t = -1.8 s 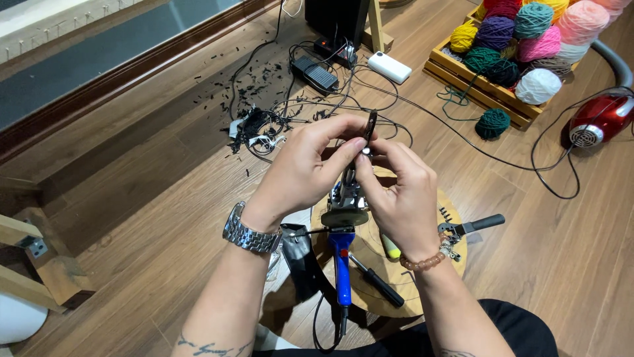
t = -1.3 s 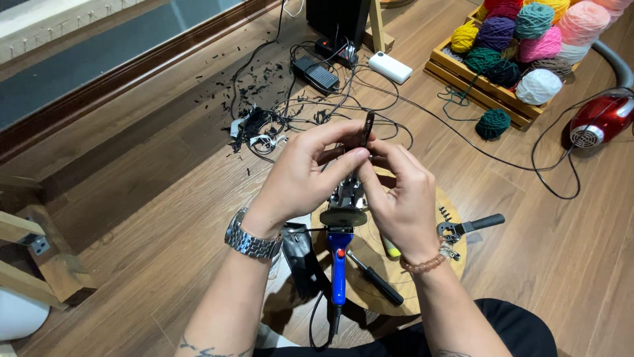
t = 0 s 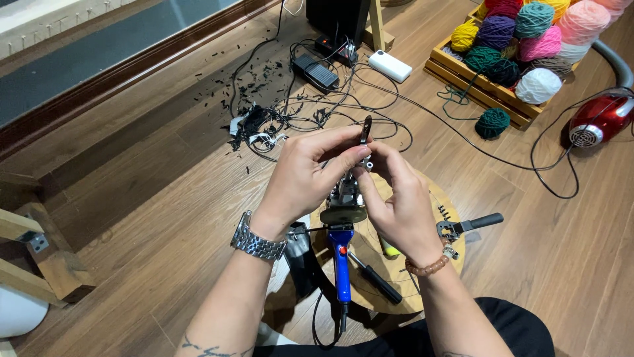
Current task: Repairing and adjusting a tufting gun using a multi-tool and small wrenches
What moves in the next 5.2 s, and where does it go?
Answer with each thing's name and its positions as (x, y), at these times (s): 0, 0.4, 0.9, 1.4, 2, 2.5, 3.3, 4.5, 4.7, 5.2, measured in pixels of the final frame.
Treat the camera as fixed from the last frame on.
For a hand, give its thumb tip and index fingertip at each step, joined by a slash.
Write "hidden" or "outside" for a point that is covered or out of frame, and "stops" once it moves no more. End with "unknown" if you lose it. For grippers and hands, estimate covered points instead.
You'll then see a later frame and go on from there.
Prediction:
left hand: (360, 148)/(369, 129) (362, 148)/(370, 134) (360, 148)/(368, 137) (361, 149)/(370, 137) (361, 152)/(369, 134) (365, 149)/(376, 126) (362, 151)/(369, 130) (310, 131)/(311, 110) (345, 149)/(350, 125) (355, 174)/(352, 142)
right hand: (359, 171)/(364, 145) (360, 169)/(362, 146) (360, 170)/(359, 150) (358, 170)/(362, 146) (358, 171)/(359, 146) (355, 169)/(360, 141) (358, 169)/(364, 141) (352, 182)/(369, 140) (354, 178)/(368, 139) (358, 174)/(368, 139)

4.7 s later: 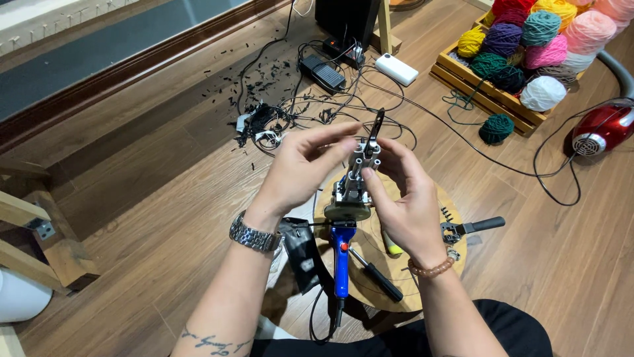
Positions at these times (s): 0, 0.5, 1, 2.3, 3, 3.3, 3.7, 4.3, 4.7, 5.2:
left hand: (355, 144)/(361, 121) (364, 169)/(362, 138) (365, 168)/(359, 141) (363, 164)/(358, 140) (365, 163)/(358, 133) (364, 163)/(360, 133) (363, 163)/(361, 134) (361, 162)/(360, 139) (361, 164)/(360, 136) (362, 162)/(364, 132)

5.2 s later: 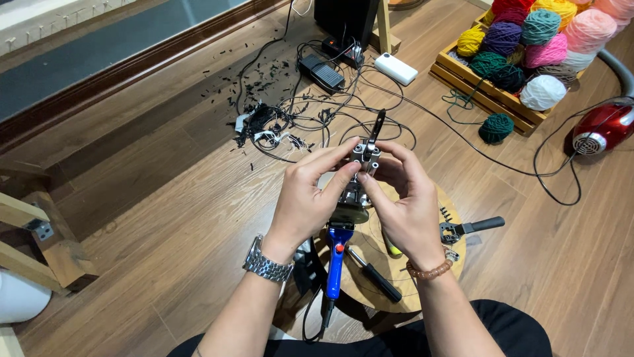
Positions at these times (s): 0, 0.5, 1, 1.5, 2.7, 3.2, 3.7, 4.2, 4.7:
tufting gun with blue handle: (352, 201) (352, 202) (352, 201) (354, 204) (360, 205) (373, 218) (385, 226) (390, 240) (390, 244)
screwdriver with gray and yellow handle: (392, 244) (392, 244) (392, 244) (392, 244) (399, 212) (547, 240) (509, 268) (466, 284) (466, 284)
black-handled socket driver: (375, 276) (375, 276) (375, 276) (375, 276) (403, 219) (556, 241) (511, 263) (483, 262) (494, 261)
left hand: (358, 163)/(360, 132) (358, 163)/(360, 133) (361, 185)/(347, 137) (384, 206)/(344, 173) (377, 194)/(349, 190) (386, 206)/(365, 197) (393, 216)/(385, 187) (394, 232)/(394, 201) (391, 240)/(392, 205)
right hand: (359, 176)/(375, 137) (361, 175)/(377, 139) (376, 179)/(381, 137) (410, 215)/(401, 218) (383, 228)/(397, 230) (528, 241)/(547, 256) (495, 273)/(503, 285) (467, 271)/(476, 277) (483, 263)/(487, 265)

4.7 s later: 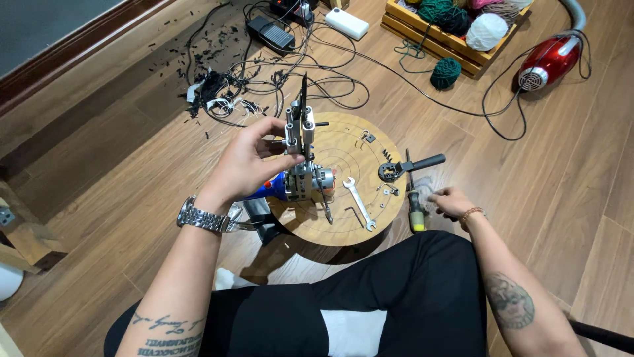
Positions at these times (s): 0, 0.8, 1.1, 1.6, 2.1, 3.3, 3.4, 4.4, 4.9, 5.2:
tufting gun with blue handle: (298, 169) (298, 172) (286, 159) (266, 136) (264, 128) (273, 136) (273, 136) (276, 132) (264, 136) (265, 139)
black-handled socket driver: (435, 194) (351, 164) (347, 158) (316, 152) stops
left hand: (298, 165)/(296, 133) (311, 162)/(295, 101) (299, 141)/(285, 86) (289, 115)/(280, 89) (275, 101)/(273, 88) (285, 111)/(276, 95) (287, 110)/(276, 92) (289, 131)/(278, 90) (282, 127)/(271, 87) (276, 131)/(272, 105)
right hand: (428, 198)/(433, 200) (349, 170)/(352, 161) (346, 164)/(349, 154) (322, 104)/(315, 89) (312, 103)/(309, 87) (313, 115)/(312, 100) (314, 113)/(314, 99) (306, 110)/(307, 95) (305, 109)/(305, 89) (294, 133)/(289, 103)

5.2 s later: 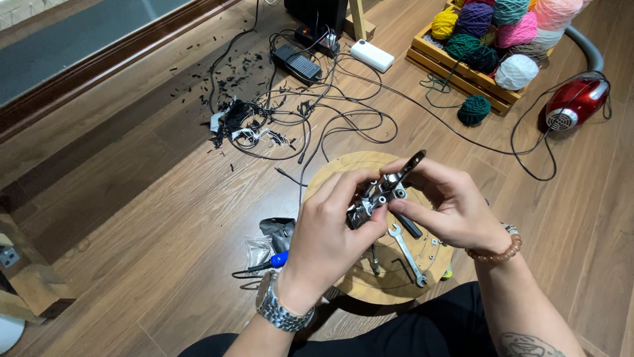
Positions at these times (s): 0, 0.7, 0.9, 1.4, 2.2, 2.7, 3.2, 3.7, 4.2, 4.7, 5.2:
tufting gun with blue handle: (362, 212) (363, 212) (363, 212) (364, 210) (374, 218) (366, 215) (371, 220) (369, 221) (367, 222) stops
left hand: (382, 208)/(379, 179) (379, 211)/(376, 181) (380, 209)/(376, 181) (384, 206)/(387, 169) (391, 210)/(396, 178) (388, 208)/(377, 168) (373, 201)/(378, 169) (371, 201)/(377, 162) (369, 207)/(369, 170) (372, 204)/(369, 175) (370, 199)/(366, 178)
right hand: (393, 205)/(384, 169) (394, 206)/(388, 173) (396, 208)/(388, 171) (394, 209)/(391, 166) (398, 206)/(389, 178) (397, 190)/(376, 166) (393, 180)/(365, 164) (381, 200)/(386, 157) (381, 210)/(391, 176) (380, 209)/(385, 180) (379, 212)/(378, 180)

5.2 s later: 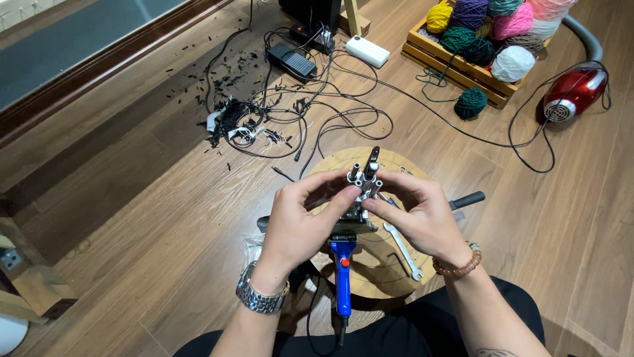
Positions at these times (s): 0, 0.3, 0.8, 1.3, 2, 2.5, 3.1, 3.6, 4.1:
left hand: (356, 192)/(353, 171) (356, 192)/(351, 164) (360, 189)/(352, 153) (359, 192)/(356, 158) (362, 191)/(350, 153) (363, 192)/(348, 151) (365, 203)/(356, 155) (344, 196)/(355, 153) (356, 194)/(356, 154)
right hand: (369, 205)/(367, 174) (365, 204)/(367, 163) (366, 205)/(375, 152) (365, 206)/(380, 153) (365, 207)/(379, 155) (363, 207)/(380, 154) (364, 207)/(381, 149) (379, 200)/(385, 144) (374, 199)/(374, 148)

